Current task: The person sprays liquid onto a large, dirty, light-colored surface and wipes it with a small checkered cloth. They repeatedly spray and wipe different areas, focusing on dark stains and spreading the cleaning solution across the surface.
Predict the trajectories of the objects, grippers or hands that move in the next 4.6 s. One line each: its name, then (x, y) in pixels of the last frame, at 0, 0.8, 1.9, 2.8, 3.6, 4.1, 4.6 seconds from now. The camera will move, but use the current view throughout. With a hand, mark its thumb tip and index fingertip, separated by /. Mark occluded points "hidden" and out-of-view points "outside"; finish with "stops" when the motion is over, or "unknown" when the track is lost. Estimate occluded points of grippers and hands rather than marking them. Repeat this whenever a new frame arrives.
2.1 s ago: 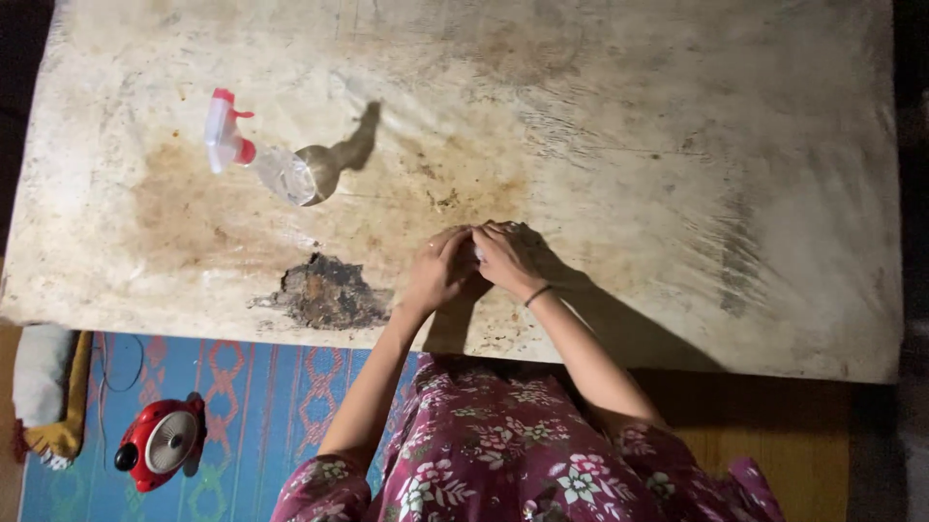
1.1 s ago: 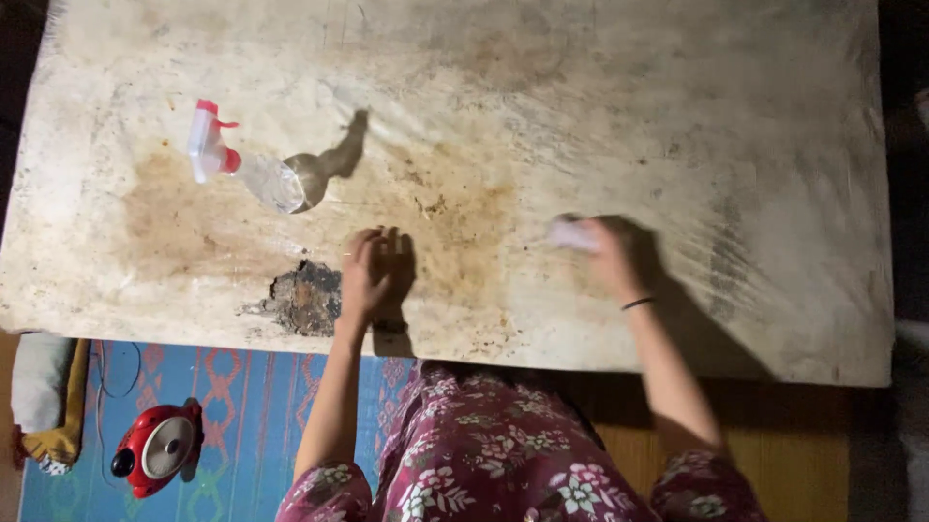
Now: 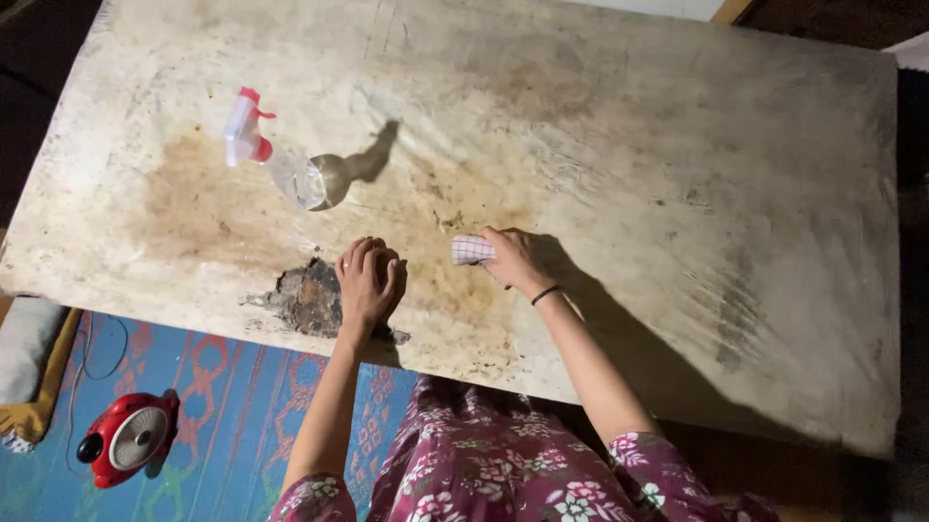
small checkered cloth: (476, 251) (582, 253) (460, 263) (586, 305) (457, 322) (508, 329) (394, 307)
left hand: (396, 260)/(383, 251) (397, 261)/(387, 252) (396, 257)/(388, 252) (384, 259)/(380, 255) (365, 276)/(362, 271) (330, 278)/(327, 273) (334, 277)/(331, 273)
right hand: (492, 263)/(485, 235) (580, 267)/(579, 239) (463, 272)/(459, 248) (583, 317)/(586, 283) (458, 343)/(457, 301) (505, 338)/(510, 315) (393, 314)/(388, 299)

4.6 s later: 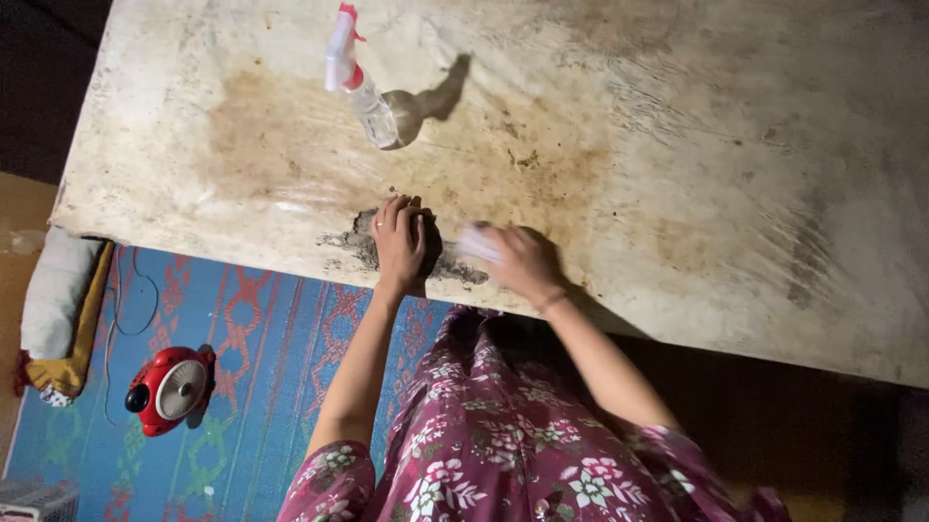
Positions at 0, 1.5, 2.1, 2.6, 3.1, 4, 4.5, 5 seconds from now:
small checkered cloth: (485, 246) (438, 225) (437, 215) (614, 218) (420, 162) (445, 143) (503, 157) (379, 149)
left hand: (422, 217)/(419, 213) (406, 222)/(398, 214) (405, 221)/(397, 215) (407, 225)/(397, 214) (405, 221)/(395, 210) (396, 215)/(386, 206) (393, 216)/(384, 208) (351, 211)/(348, 202)
right hand: (482, 254)/(481, 237) (451, 236)/(438, 214) (452, 225)/(438, 202) (602, 231)/(620, 195) (421, 179)/(416, 148) (440, 166)/(447, 130) (503, 174)/(508, 134) (380, 170)/(370, 136)

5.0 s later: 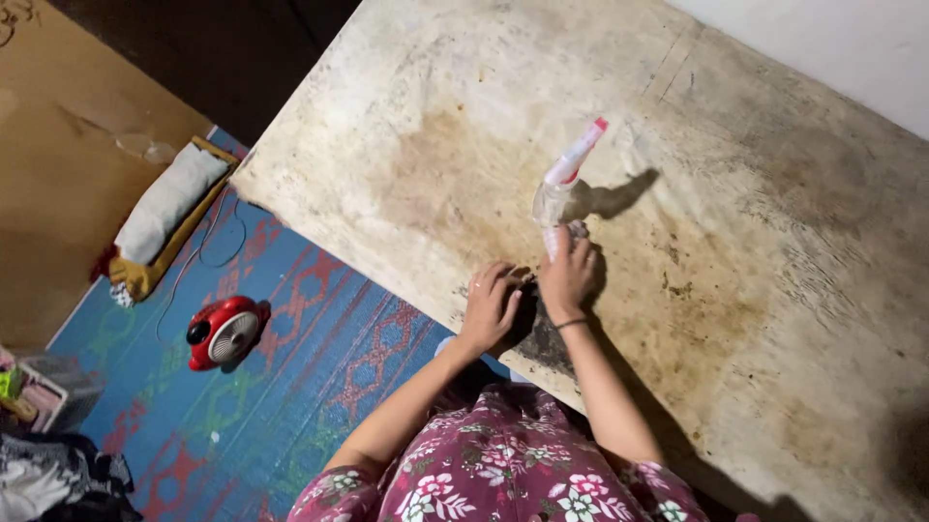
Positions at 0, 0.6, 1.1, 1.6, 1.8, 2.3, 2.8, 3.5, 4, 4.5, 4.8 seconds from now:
small checkered cloth: (560, 239) (754, 318) (537, 175) (780, 310) (670, 219) (669, 232) (839, 331) (642, 166) (839, 263) (582, 132) (724, 190)
clear spray bottle with red and white trigger: (560, 184) (527, 153) (458, 125) stops
left hand: (520, 291)/(519, 281) (526, 187)/(513, 149) (468, 178)/(427, 139) (450, 189)/(432, 161) (451, 191)/(436, 164) (489, 217)/(489, 190) (540, 224)/(536, 204) (536, 219)/(531, 194) (567, 202)/(562, 179) (563, 197)/(556, 179) (562, 195)/(558, 177)
right hand: (550, 256)/(561, 227) (727, 326)/(777, 315) (527, 194)/(543, 161) (754, 316)/(804, 317) (651, 229)/(683, 214) (658, 245)/(661, 227) (808, 327)/(836, 318) (625, 161)/(620, 154) (818, 265)/(853, 255) (583, 147)/(586, 120) (716, 201)/(733, 172)

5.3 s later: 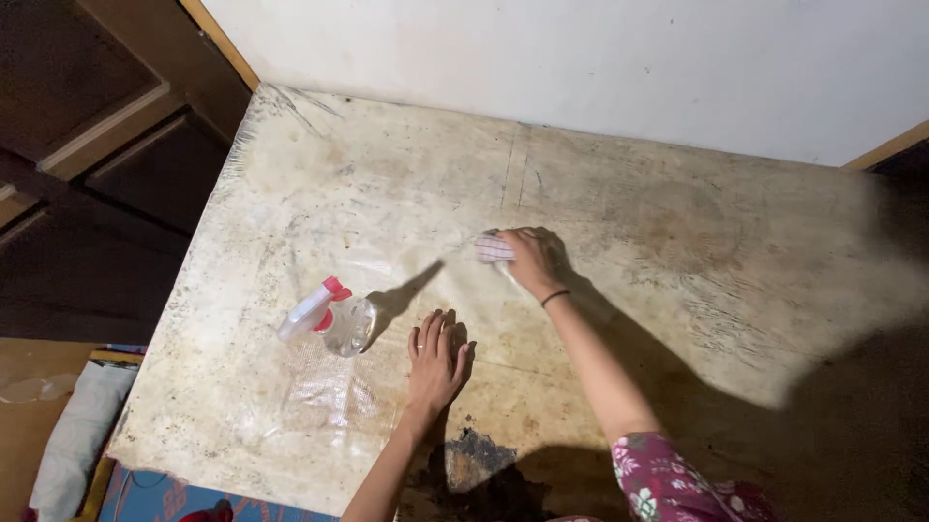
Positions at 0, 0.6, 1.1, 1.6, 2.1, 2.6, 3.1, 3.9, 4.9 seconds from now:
small checkered cloth: (496, 249) (608, 262) (612, 262) (494, 247) (578, 262) (629, 269) (502, 248) (644, 282) (625, 286)
right hand: (510, 258)/(498, 238) (612, 277)/(616, 248) (615, 278)/(617, 246) (505, 257)/(495, 234) (582, 273)/(580, 247) (625, 278)/(634, 250) (512, 263)/(503, 233) (634, 285)/(637, 269) (621, 295)/(620, 272)

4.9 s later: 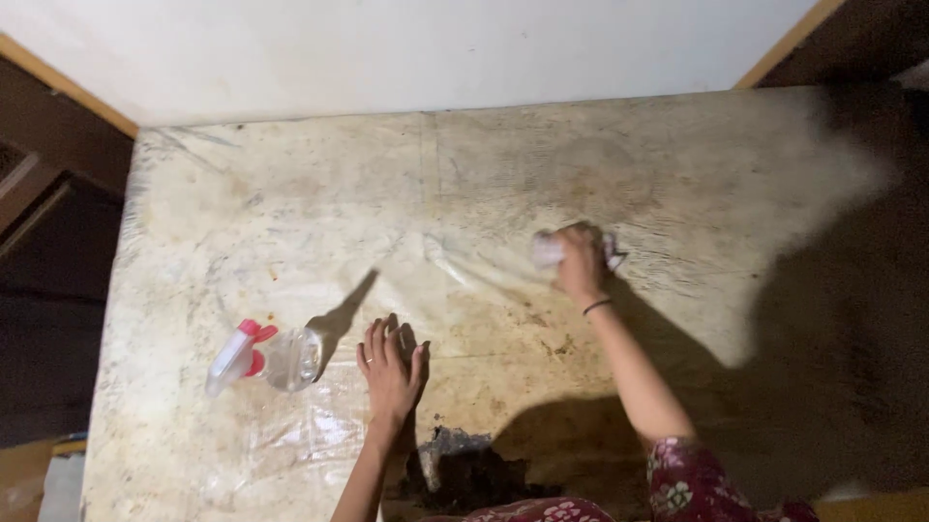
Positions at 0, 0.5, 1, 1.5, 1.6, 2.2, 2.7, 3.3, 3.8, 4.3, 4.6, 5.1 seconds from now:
small checkered cloth: (560, 249) (511, 294) (481, 189) (483, 223) (492, 266) (470, 170) (488, 258) (469, 221) (590, 211) (425, 226) (516, 219) (518, 210)
left hand: (423, 348)/(399, 329) (511, 329)/(497, 287) (479, 194)/(471, 179) (481, 233)/(475, 207) (494, 275)/(485, 249) (458, 174)/(460, 160) (483, 255)/(479, 249) (452, 228)/(457, 219) (581, 213)/(578, 200) (418, 237)/(417, 219) (509, 225)/(508, 204) (505, 219)/(507, 184)
right hand: (560, 259)/(552, 237) (514, 308)/(500, 284) (491, 195)/(480, 179) (492, 232)/(484, 213) (502, 272)/(491, 254) (477, 176)/(470, 160) (498, 271)/(488, 247) (479, 232)/(470, 208) (590, 221)/(594, 196) (436, 239)/(430, 214) (527, 235)/(517, 204) (524, 219)/(525, 193)

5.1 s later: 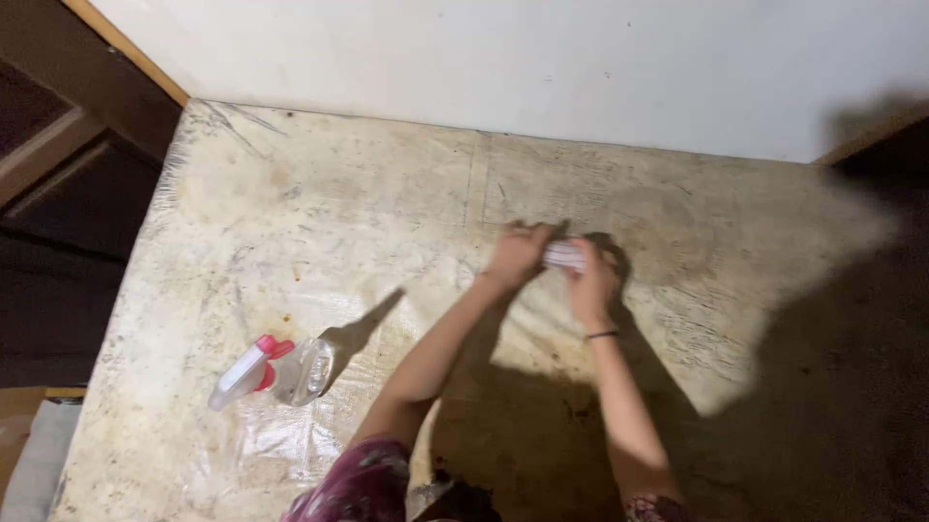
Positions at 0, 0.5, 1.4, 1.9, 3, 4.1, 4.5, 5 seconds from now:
small checkered cloth: (563, 257) (455, 234) (478, 226) (514, 226) (434, 209) (458, 236) (576, 260) (564, 268)
left hand: (548, 263)/(558, 228) (434, 240)/(438, 223) (471, 236)/(474, 206) (493, 220)/(495, 232) (415, 223)/(421, 201) (440, 245)/(454, 223) (564, 269)/(571, 243) (557, 285)/(563, 253)
right hand: (568, 266)/(575, 241) (457, 249)/(457, 223) (482, 237)/(483, 211) (518, 241)/(515, 210) (438, 225)/(440, 195) (474, 247)/(468, 222) (583, 274)/(584, 242) (570, 287)/(573, 255)

